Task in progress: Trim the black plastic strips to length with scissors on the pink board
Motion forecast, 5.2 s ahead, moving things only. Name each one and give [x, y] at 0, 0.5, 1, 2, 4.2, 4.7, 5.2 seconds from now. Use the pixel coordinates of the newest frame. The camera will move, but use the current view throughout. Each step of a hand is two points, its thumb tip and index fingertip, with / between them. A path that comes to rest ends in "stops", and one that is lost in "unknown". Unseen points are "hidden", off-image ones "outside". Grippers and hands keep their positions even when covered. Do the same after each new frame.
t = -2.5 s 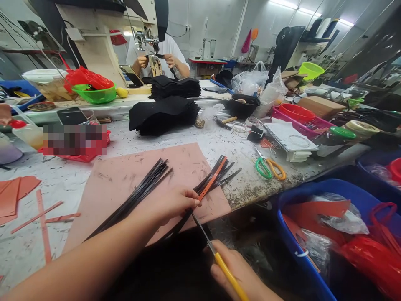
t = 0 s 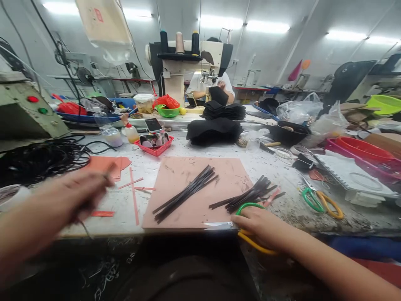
large scissors with yellow and green handles: [241, 227] [235, 224] [183, 201] [204, 186] hidden hidden [49, 139]
orange measuring strip: [272, 198] [224, 214] [159, 235] [174, 210] hidden hidden [92, 225]
long black plastic strip: [85, 227] [157, 224] [154, 213] [171, 208] hidden hidden hidden
left hand: [113, 182]/[116, 194] [160, 227]/[164, 236] [154, 220]/[166, 221] [165, 230]/[174, 219] unknown
right hand: [245, 225]/[234, 223] [234, 227]/[220, 218] [157, 218]/[167, 189] [180, 191]/[191, 172] unknown

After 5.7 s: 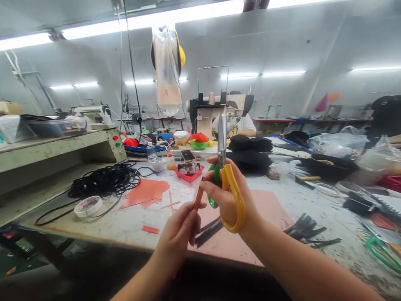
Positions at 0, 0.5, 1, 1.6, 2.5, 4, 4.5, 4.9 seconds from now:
large scissors with yellow and green handles: [224, 171] [293, 162] [291, 173] [271, 192] [240, 281] [233, 285] [214, 255] [234, 215]
orange measuring strip: [198, 201] [239, 215] [236, 216] [231, 213] [232, 213] [234, 231] [242, 222] [202, 259]
long black plastic strip: [195, 209] [222, 241] [222, 236] [210, 240] [208, 244] [196, 248] [157, 227] [197, 227]
left hand: [199, 210]/[204, 210] [213, 258]/[221, 262] [216, 247]/[219, 255] [222, 235]/[219, 240] [222, 233]/[221, 238] [193, 249]/[196, 261] [159, 230]/[161, 235] [199, 229]/[204, 234]
right hand: [204, 182]/[210, 164] [262, 173]/[272, 158] [266, 176]/[275, 163] [260, 199]/[261, 193] [234, 289]/[231, 288] [226, 293]/[224, 287] [220, 255]/[209, 248] [213, 235]/[216, 210]

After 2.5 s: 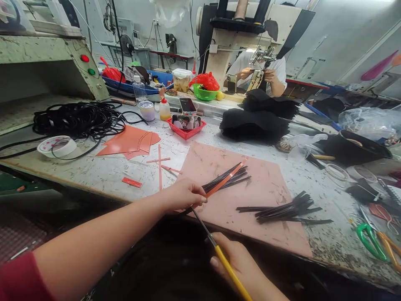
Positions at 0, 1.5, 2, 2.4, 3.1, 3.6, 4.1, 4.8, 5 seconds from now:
large scissors with yellow and green handles: [217, 248] [207, 248] [193, 223] [243, 209] [246, 222] [254, 225] [310, 207] outside outside
orange measuring strip: [224, 181] [221, 200] [234, 193] [171, 256] [192, 238] [201, 240] [232, 212] [345, 193] [352, 194]
long black plastic strip: [189, 210] [174, 211] [123, 187] [174, 201] [200, 225] [211, 228] [235, 221] [299, 213] [272, 220]
left hand: [208, 202]/[205, 205] [170, 212]/[172, 222] [125, 192]/[130, 196] [176, 207]/[183, 209] [204, 234]/[212, 229] [216, 236]/[223, 210] [234, 230]/[235, 218] [285, 216]/[279, 217] [297, 215]/[287, 214]
right hand: [208, 258]/[205, 249] [199, 256]/[198, 247] [200, 223]/[188, 215] [195, 236]/[209, 194] [207, 232]/[218, 196] [218, 235]/[227, 201] [266, 210]/[283, 181] outside outside

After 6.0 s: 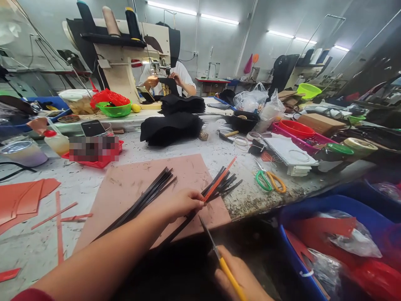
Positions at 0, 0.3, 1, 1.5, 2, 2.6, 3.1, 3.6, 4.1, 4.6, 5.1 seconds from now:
large scissors with yellow and green handles: [221, 259] [215, 257] [212, 256] [211, 256] [192, 223] [108, 243] [101, 245] [96, 246] [172, 157] [188, 140] [190, 154]
orange measuring strip: [220, 180] [222, 181] [221, 198] [221, 198] [227, 201] outside outside outside [114, 239] [135, 209] [150, 200]
long black plastic strip: [184, 224] [185, 225] [180, 227] [173, 226] [132, 250] [79, 266] [47, 299] [43, 300] outside [77, 290] [105, 267]
left hand: [206, 206]/[204, 208] [206, 207]/[205, 209] [200, 211]/[198, 213] [175, 229]/[173, 239] [132, 256]/[137, 266] [71, 282]/[96, 283] outside/[87, 291] outside/[87, 294] outside/[103, 297] [100, 277]/[104, 279] [121, 252]/[124, 252]
right hand: [215, 270]/[208, 258] [207, 265]/[203, 257] [203, 262]/[199, 257] [203, 257]/[200, 243] [197, 222]/[185, 213] [61, 290]/[87, 234] outside/[77, 238] outside/[69, 239] [143, 176]/[159, 152] [162, 155]/[176, 135] [173, 165]/[187, 152]

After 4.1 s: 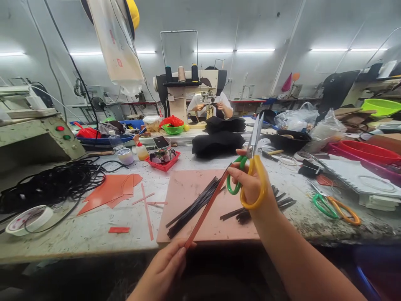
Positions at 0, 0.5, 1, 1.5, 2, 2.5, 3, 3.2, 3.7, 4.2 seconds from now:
large scissors with yellow and green handles: [251, 157] [258, 147] [248, 160] [218, 262] [215, 259] [210, 259] [203, 265] [192, 249] [187, 248] [207, 207]
orange measuring strip: [207, 207] [212, 193] [214, 192] [209, 195] [208, 198] [205, 212] [205, 212] [205, 212] [196, 227] [185, 246]
long black plastic strip: [191, 237] [187, 233] [185, 233] [183, 235] [183, 236] [176, 236] [167, 243] [142, 240] [148, 227] [181, 226]
left hand: [188, 246]/[196, 247] [193, 233]/[190, 238] [196, 225]/[196, 227] [197, 221]/[196, 224] [197, 223]/[196, 225] [182, 235]/[179, 245] [168, 245]/[169, 256] [144, 244]/[148, 249] [149, 232]/[154, 234] [183, 233]/[193, 229]
right hand: [231, 167]/[237, 154] [237, 156]/[245, 144] [233, 168]/[243, 159] [212, 275]/[214, 277] [207, 271]/[207, 269] [202, 270]/[202, 271] [195, 274]/[196, 271] [197, 252]/[186, 241] [180, 263]/[170, 245] [185, 228]/[191, 202]

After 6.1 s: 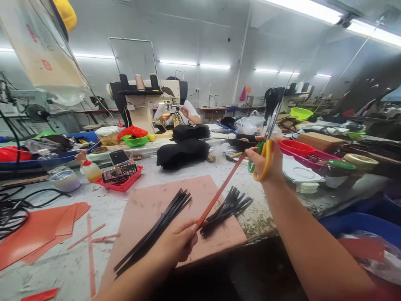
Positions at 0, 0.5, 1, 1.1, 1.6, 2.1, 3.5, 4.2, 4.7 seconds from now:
large scissors with yellow and green handles: [266, 144] [268, 152] [267, 165] [266, 183] [240, 282] [240, 282] [224, 254] [134, 252] [128, 251]
orange measuring strip: [221, 189] [233, 193] [234, 198] [230, 204] [232, 208] [233, 206] [259, 220] outside [121, 289]
long black plastic strip: [197, 226] [201, 246] [203, 244] [203, 244] [206, 244] [207, 245] hidden [113, 270] [89, 295]
left hand: [203, 223]/[206, 226] [222, 225]/[216, 229] [223, 227]/[219, 230] [223, 227]/[219, 230] stops
right hand: [246, 150]/[256, 141] [252, 157]/[260, 150] [252, 169]/[259, 164] [252, 190]/[255, 183] [234, 289]/[229, 286] [233, 287]/[227, 286] [233, 252]/[218, 253] outside/[112, 251] [89, 300]/[108, 248]

